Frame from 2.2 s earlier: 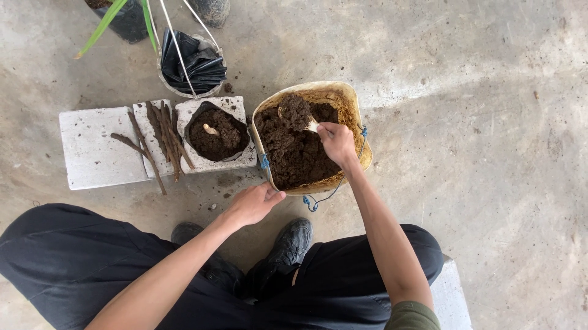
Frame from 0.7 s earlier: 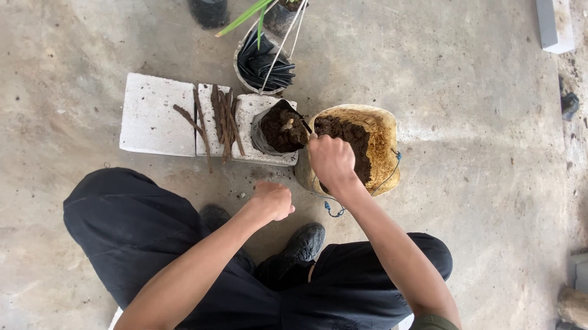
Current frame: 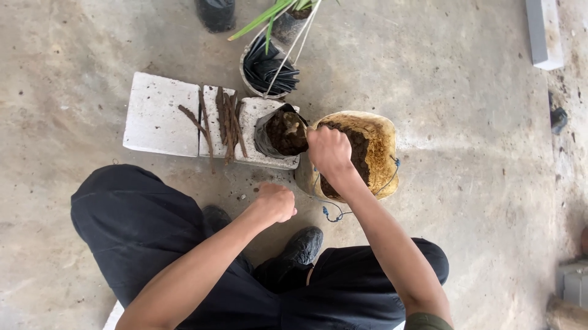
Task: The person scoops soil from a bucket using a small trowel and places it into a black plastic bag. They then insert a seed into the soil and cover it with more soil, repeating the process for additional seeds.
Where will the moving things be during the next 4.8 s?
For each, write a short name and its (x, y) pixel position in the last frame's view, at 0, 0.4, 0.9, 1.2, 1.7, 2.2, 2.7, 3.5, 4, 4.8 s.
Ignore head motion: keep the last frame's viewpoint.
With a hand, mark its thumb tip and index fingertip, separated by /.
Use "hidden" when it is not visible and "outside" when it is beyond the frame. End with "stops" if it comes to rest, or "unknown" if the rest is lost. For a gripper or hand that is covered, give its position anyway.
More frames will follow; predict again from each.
small white-handled trowel: (304, 128) (335, 131) (338, 153) (339, 164) (341, 179) (338, 178) (338, 173) (336, 155) (344, 152) (336, 164)
left hand: (293, 211)/(281, 204) (296, 210)/(283, 203) (306, 200)/(294, 188) (329, 188)/(309, 185) (322, 189)/(305, 187) (321, 184)/(303, 184) (320, 185)/(303, 186) (321, 185)/(303, 184) (303, 212)/(284, 203) (270, 196)/(251, 199)
right hand: (318, 140)/(315, 137) (346, 141)/(346, 134) (377, 174)/(374, 174) (352, 183)/(352, 181) (344, 182)/(345, 180) (338, 184)/(338, 180) (339, 182)/(338, 175) (337, 161)/(337, 157) (349, 161)/(348, 156) (343, 176)/(343, 168)

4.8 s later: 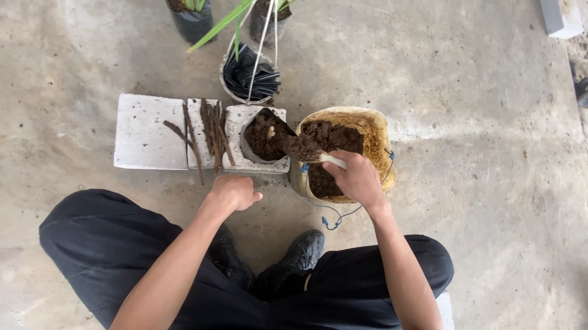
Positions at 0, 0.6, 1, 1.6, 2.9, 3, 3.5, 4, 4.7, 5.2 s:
small white-handled trowel: (319, 155) (277, 149) (284, 149) (287, 149) (299, 151) (298, 150) (303, 148) (305, 146) (309, 147) (348, 146)
long thin brown stick: (193, 143) (193, 143) (193, 143) (200, 141) (239, 168) (252, 167) (253, 165) (247, 161) (259, 153) (309, 154)
left hand: (259, 193)/(242, 197) (262, 191)/(246, 197) (246, 193)/(232, 194) (216, 172)/(209, 178) (198, 183)/(205, 197) (216, 179)/(216, 200) (219, 178)/(224, 194) (212, 175)/(212, 200) (236, 174)/(236, 190) (278, 174)/(275, 188)
right hand: (326, 166)/(327, 158) (286, 148)/(292, 160) (290, 148)/(303, 154) (294, 150)/(305, 164) (307, 159)/(315, 153) (306, 159)/(313, 152) (307, 158)/(315, 152) (310, 157)/(317, 150) (313, 159)/(321, 151) (353, 159)/(359, 154)

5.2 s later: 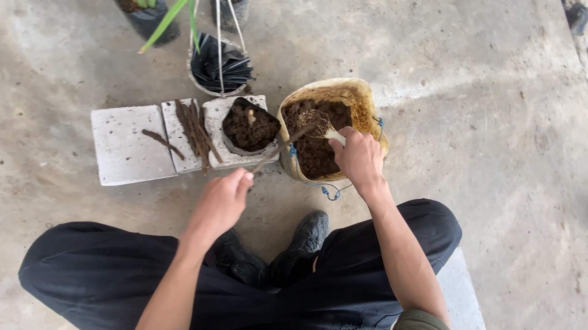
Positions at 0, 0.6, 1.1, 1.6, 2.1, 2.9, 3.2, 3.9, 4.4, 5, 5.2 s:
small white-handled trowel: (327, 131) (342, 145) (339, 145) (344, 135) (332, 146) (331, 134) (338, 126) (336, 130) (266, 141) (259, 139) (268, 141)
long thin brown stick: (278, 148) (295, 150) (306, 149) (298, 146) (287, 131) (294, 146) (297, 140) (279, 169) (124, 156) (150, 172) (150, 172)
left hand: (251, 174)/(253, 188) (290, 170)/(283, 175) (296, 168)/(293, 170) (288, 167)/(284, 167) (276, 157)/(273, 157) (285, 163)/(281, 161) (282, 164)/(281, 161) (225, 187)/(230, 198) (106, 181)/(110, 184) (247, 132)/(254, 129) (249, 128)/(253, 131)
right hand: (333, 143)/(340, 137) (343, 157)/(351, 152) (341, 155)/(348, 152) (346, 144)/(352, 144) (335, 154)/(339, 155) (342, 148)/(341, 143) (346, 139)/(342, 138) (342, 146)/(346, 131) (278, 149)/(270, 140) (275, 131)/(276, 127) (281, 141)/(285, 137)

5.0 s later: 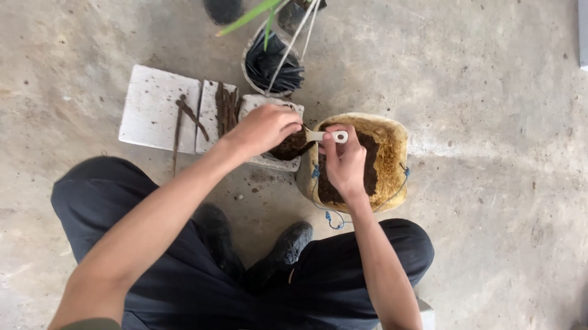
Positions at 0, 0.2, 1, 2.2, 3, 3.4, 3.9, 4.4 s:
small white-handled trowel: (308, 137) (313, 140) (314, 142) (310, 137) (311, 125) (312, 124) (316, 128) (318, 134)
right hand: (326, 134)/(327, 130) (326, 144)/(330, 142) (312, 144)/(325, 141) (313, 147)/(316, 144) (306, 131)/(307, 127) (304, 127)/(308, 125) (313, 126)/(319, 128) (316, 135)/(325, 134)

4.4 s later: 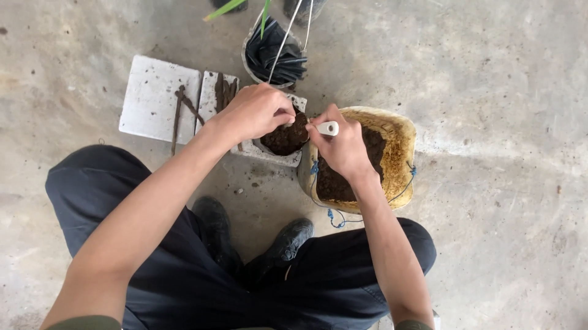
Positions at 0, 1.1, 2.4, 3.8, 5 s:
small white-handled trowel: (311, 126) (306, 129) (307, 126) (312, 127) (310, 141)
right hand: (308, 127)/(319, 126) (304, 134)/(309, 133) (310, 132)/(314, 132) (312, 129)/(313, 129) (305, 142)/(322, 143)

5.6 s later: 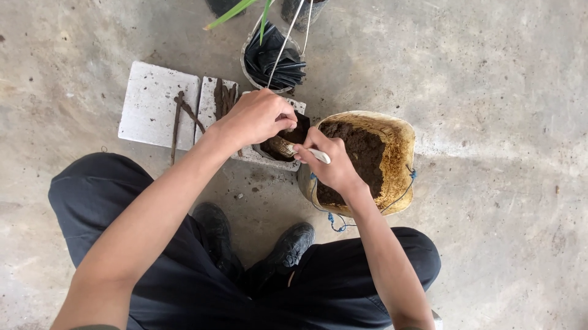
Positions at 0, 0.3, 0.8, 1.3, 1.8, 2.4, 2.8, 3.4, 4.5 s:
small white-handled trowel: (293, 148) (301, 151) (306, 149) (292, 151) (293, 147) (290, 151) (289, 147) (287, 151) (294, 147)
left hand: (289, 122)/(291, 128) (291, 122)/(293, 127) (292, 119)/(295, 123) (293, 120)/(291, 124) (297, 124)/(296, 130) (300, 126)/(294, 132) (294, 124)/(289, 130) stops
right hand: (295, 148)/(306, 155) (303, 148)/(315, 160) (317, 151)/(321, 156) (306, 161)/(311, 174) (303, 162)/(303, 173) (299, 163)/(297, 172) (298, 161)/(296, 170) (301, 158)/(301, 169) (309, 154)/(309, 160)

